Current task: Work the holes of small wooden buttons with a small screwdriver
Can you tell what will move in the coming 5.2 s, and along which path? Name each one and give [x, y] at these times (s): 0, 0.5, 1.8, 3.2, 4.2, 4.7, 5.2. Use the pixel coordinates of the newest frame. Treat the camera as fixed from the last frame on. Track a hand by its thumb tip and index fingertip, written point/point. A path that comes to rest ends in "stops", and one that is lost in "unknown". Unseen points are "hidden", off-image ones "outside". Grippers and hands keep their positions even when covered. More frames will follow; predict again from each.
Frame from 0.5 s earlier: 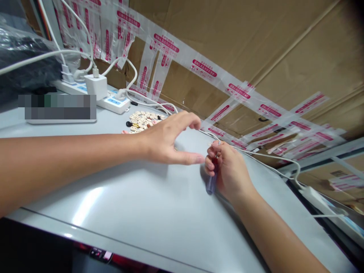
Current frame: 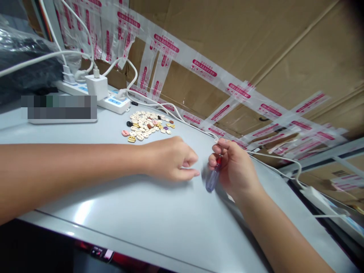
small screwdriver with purple handle: [217, 168] [220, 163] [213, 174] stops
left hand: [195, 173]/[177, 166] [200, 207]/[211, 195] [206, 184]/[208, 183] [184, 148]/[182, 151] [186, 146]/[184, 149] stops
right hand: [217, 141]/[220, 147] [229, 134]/[231, 138] [203, 142]/[205, 144] [200, 150]/[198, 150] [204, 155]/[199, 155] unknown

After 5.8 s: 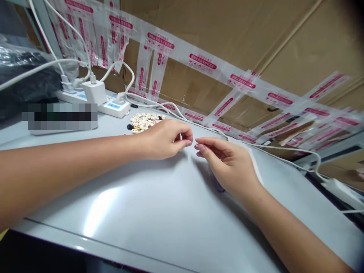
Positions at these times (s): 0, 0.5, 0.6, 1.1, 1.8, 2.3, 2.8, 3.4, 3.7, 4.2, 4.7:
left hand: [188, 143]/[190, 146] [192, 145]/[189, 146] [192, 146]/[189, 146] [191, 147]/[191, 148] [193, 147]/[190, 148] [194, 146]/[193, 147] [194, 145]/[194, 148] [191, 146]/[191, 151] [192, 147]/[193, 151] [191, 149]/[194, 152] [197, 151]/[196, 153]
right hand: [198, 148]/[196, 143] [198, 150]/[197, 146] [198, 150]/[197, 146] [196, 151]/[196, 146] [198, 147]/[197, 150] [200, 145]/[200, 148] [202, 144]/[201, 147] [200, 146]/[198, 147] [200, 148]/[202, 144] [201, 148]/[201, 147] [201, 150]/[201, 150]

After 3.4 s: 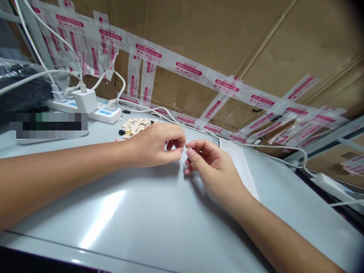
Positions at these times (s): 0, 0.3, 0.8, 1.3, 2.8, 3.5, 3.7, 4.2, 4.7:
small cream wooden button: hidden hidden hidden hidden [179, 142] [183, 149] [184, 151] [185, 154] [186, 155]
left hand: [179, 149]/[180, 153] [180, 150]/[181, 153] [180, 152]/[183, 155] [185, 153]/[185, 155] [181, 147]/[180, 143] [183, 154]/[185, 146] [184, 155]/[186, 148] [187, 157]/[191, 152] [187, 158]/[194, 156]
right hand: [186, 148]/[186, 149] [186, 150]/[189, 146] [187, 150]/[188, 150] [188, 152]/[189, 152] [191, 148]/[193, 147] [189, 148]/[193, 148] [189, 149]/[190, 149] [187, 151]/[194, 151] [189, 151]/[202, 149]

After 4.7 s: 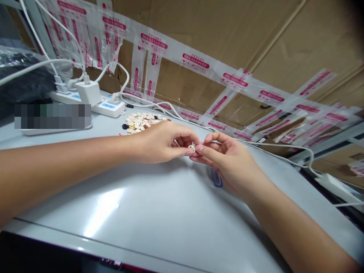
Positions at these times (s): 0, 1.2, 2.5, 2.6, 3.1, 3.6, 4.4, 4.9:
left hand: [192, 153]/[199, 151] [190, 154]/[199, 154] [192, 151]/[199, 151] [194, 150]/[198, 150] [193, 153]/[193, 157] [194, 153]/[192, 156] [189, 154]/[182, 158] [185, 154]/[180, 157]
right hand: [195, 145]/[208, 144] [197, 149]/[208, 149] [199, 147]/[204, 146] [197, 149]/[202, 146] [193, 153]/[206, 146] [195, 155]/[207, 147] [191, 156]/[206, 149] [191, 158]/[204, 150]

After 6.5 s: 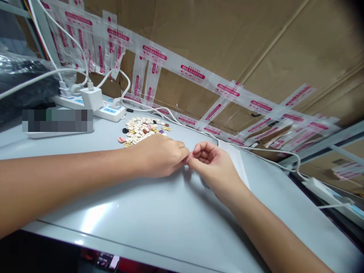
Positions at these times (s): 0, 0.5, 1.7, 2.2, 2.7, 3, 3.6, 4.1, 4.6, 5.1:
small screwdriver with purple handle: [206, 184] [206, 184] [206, 184] [206, 184] [206, 184] [206, 184] [206, 184] [193, 163] [192, 154] [190, 153]
white padded envelope: [236, 162] [236, 162] [227, 161] [237, 160] [233, 159] [229, 158] stops
small cream wooden button: hidden hidden hidden hidden hidden hidden [162, 135] [163, 137] [167, 139] [172, 141]
left hand: [182, 160]/[177, 160] [177, 159]/[177, 161] [174, 158]/[163, 164] [181, 161]/[191, 133] [186, 143]/[175, 131] [175, 137]/[158, 135] [156, 134]/[161, 135] [157, 140]/[162, 142] [164, 153]/[170, 158] [169, 153]/[171, 154]
right hand: [185, 161]/[194, 154] [185, 161]/[194, 155] [232, 178]/[229, 180] [251, 160]/[241, 161] unknown

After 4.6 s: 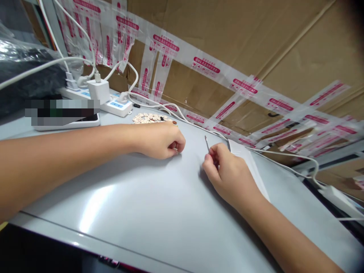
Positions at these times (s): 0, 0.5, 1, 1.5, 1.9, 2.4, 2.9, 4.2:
small screwdriver with purple handle: [212, 155] [211, 155] [213, 147] [207, 154] [206, 155] [205, 155] [202, 158] [209, 164]
small cream wooden button: [177, 137] [182, 139] [188, 142] [190, 139] [190, 139] [191, 139] [191, 144] [197, 148]
left hand: [174, 152]/[179, 158] [179, 152]/[181, 154] [189, 144]/[190, 142] [187, 142]/[190, 140] [189, 144]/[192, 140] [190, 142]/[193, 140] [191, 149]/[192, 145] [193, 150]/[196, 152]
right hand: [207, 158]/[210, 159] [207, 157]/[205, 162] [213, 148]/[208, 156] [203, 155]/[198, 159] [201, 158]/[196, 159] [202, 158]/[196, 160] [198, 161]/[190, 160] [199, 159]/[186, 152]

